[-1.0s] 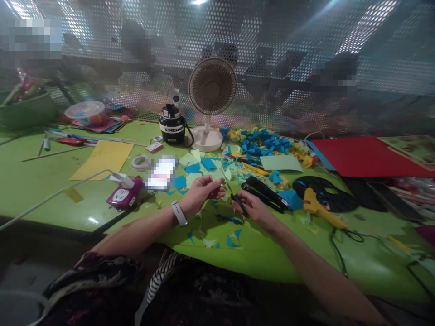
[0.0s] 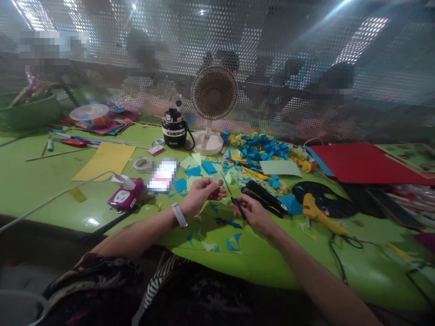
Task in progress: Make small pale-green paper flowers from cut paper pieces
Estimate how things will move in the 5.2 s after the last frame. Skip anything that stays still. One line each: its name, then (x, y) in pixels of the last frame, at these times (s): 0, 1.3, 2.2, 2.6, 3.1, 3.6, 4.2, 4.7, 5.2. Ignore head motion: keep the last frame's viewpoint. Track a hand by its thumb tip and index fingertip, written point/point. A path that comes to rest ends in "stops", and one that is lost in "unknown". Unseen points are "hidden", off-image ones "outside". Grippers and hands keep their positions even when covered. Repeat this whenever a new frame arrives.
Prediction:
black-handled scissors: (235, 202) (236, 201) (237, 201) (238, 201) (237, 201) (242, 196) (227, 216) stops
pale-green paper flower piece: (224, 186) (223, 184) (223, 185) (223, 185) (223, 184) (222, 184) (205, 169) (220, 187) (224, 186)
left hand: (225, 181)/(217, 189) (225, 179)/(219, 186) (226, 182)/(221, 187) (225, 181)/(220, 187) (224, 181)/(220, 186) (223, 177)/(217, 183) (212, 170)/(209, 165) (224, 184)/(217, 177) (226, 188)/(222, 179)
right hand: (227, 206)/(234, 207) (230, 204)/(236, 208) (230, 204)/(237, 208) (231, 204)/(238, 208) (231, 204)/(238, 209) (235, 200)/(241, 203) (231, 223)/(228, 215) (232, 227)/(229, 217) (232, 227)/(231, 216)

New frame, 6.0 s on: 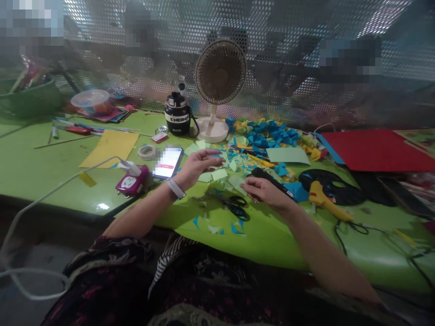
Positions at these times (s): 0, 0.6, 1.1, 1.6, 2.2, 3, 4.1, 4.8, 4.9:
pale-green paper flower piece: (237, 183) (233, 190) (233, 190) (234, 189) (239, 192) stops
pale-green paper flower piece: (205, 177) (205, 177) (203, 176) (205, 171) (228, 178) (239, 182) stops
left hand: (222, 159)/(220, 155) (206, 176)/(203, 167) (206, 174)/(202, 167) (205, 162)/(201, 166) (230, 173)/(221, 179) (238, 185)/(239, 182) (238, 187)/(237, 183) (241, 188)/(234, 191) (241, 188)/(234, 191)
right hand: (239, 186)/(248, 194) (237, 192)/(242, 194) (237, 193)/(241, 194) (238, 192)/(241, 194) (240, 187)/(236, 177) (244, 182)/(243, 186) (245, 179)/(247, 182) (239, 184)/(247, 192) (238, 186)/(246, 194)

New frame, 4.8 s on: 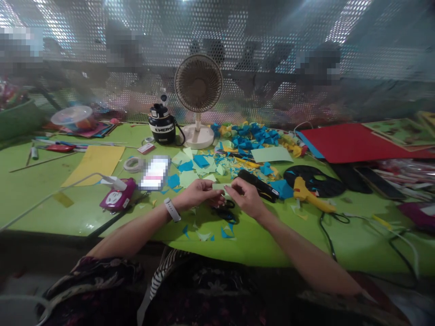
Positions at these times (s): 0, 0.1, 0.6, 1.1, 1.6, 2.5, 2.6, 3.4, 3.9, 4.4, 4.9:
pale-green paper flower piece: (221, 187) (222, 186) (222, 184) (229, 179) (221, 183) (221, 190) stops
left hand: (225, 192)/(221, 195) (225, 192)/(221, 195) (224, 190)/(220, 194) (218, 185)/(215, 187) (220, 180)/(216, 186) (224, 192)/(217, 197) (225, 193)/(219, 197) (225, 194)/(224, 197) (225, 192)/(224, 198) (225, 196)/(221, 202) (226, 200)/(223, 205)
right hand: (225, 188)/(233, 195) (223, 190)/(232, 197) (224, 190)/(232, 198) (231, 181)/(237, 191) (219, 191)/(221, 200) (225, 194)/(224, 195) (225, 192)/(226, 193) (225, 188)/(230, 192) (224, 189)/(230, 193) (222, 190)/(230, 202) (223, 190)/(230, 201)

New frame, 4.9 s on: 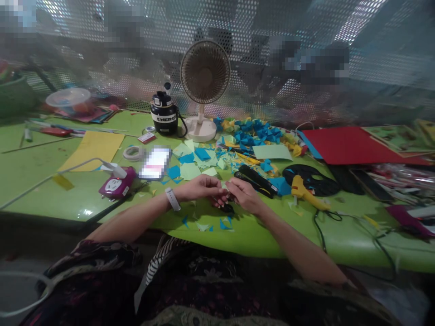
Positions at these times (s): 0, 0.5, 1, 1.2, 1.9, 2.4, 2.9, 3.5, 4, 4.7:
black-handled scissors: (224, 206) (224, 206) (221, 203) (222, 206) (226, 193) (232, 177) (229, 182) stops
pale-green paper flower piece: (224, 186) (225, 181) (214, 166) (212, 162) (201, 150) (208, 156) (216, 165) stops
left hand: (228, 192)/(223, 197) (224, 179)/(217, 184) (216, 162)/(213, 169) (215, 161)/(210, 167) (204, 149)/(202, 156) (210, 155)/(206, 163) (217, 164)/(212, 171) stops
right hand: (224, 182)/(230, 194) (227, 180)/(232, 190) (228, 209)/(228, 204) (231, 212)/(230, 208) (233, 199)/(234, 197) (237, 187)/(235, 183) (225, 192)/(230, 184) stops

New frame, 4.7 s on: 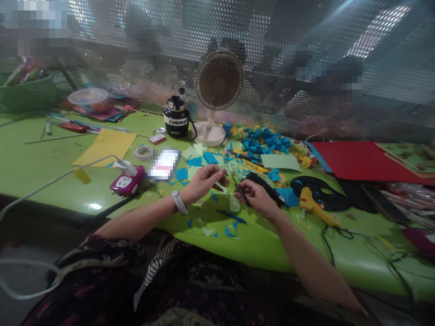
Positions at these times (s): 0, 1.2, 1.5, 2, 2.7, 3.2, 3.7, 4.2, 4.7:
pale-green paper flower piece: (227, 171) (226, 172) (226, 172) (224, 170) (221, 166) (227, 173) (232, 189) stops
left hand: (227, 170)/(221, 176) (227, 171)/(222, 176) (227, 171)/(222, 175) (225, 168)/(220, 173) (222, 165)/(217, 167) (226, 175)/(221, 173) (233, 193)/(230, 191) (232, 196)/(233, 193) (232, 193)/(234, 188)
right hand: (230, 198)/(240, 192) (231, 198)/(240, 194) (231, 196)/(240, 194) (232, 195)/(240, 195) (235, 190)/(240, 192) (234, 191)/(236, 188) (236, 188)/(231, 186) (237, 190)/(232, 189) (236, 191)/(230, 189)

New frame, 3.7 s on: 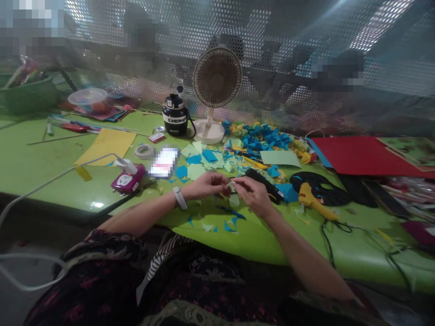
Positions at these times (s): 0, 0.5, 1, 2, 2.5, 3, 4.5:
pale-green paper flower piece: (235, 201) (235, 201) (235, 201) (235, 201) (235, 201) (233, 203) (230, 170)
pale-green paper flower piece: (230, 185) (231, 188) (230, 187) (231, 186) (230, 182) (241, 176) (240, 174)
left hand: (231, 189)/(229, 188) (231, 192)/(232, 189) (231, 189)/(233, 184) (231, 185)/(231, 174) (232, 186)/(227, 180) (228, 205)/(234, 198) (228, 176)/(224, 167)
right hand: (235, 184)/(230, 182) (236, 186)/(231, 185) (234, 187)/(229, 186) (231, 188)/(235, 186) (235, 180)/(239, 181) (245, 174)/(247, 174) (240, 175)/(242, 170)

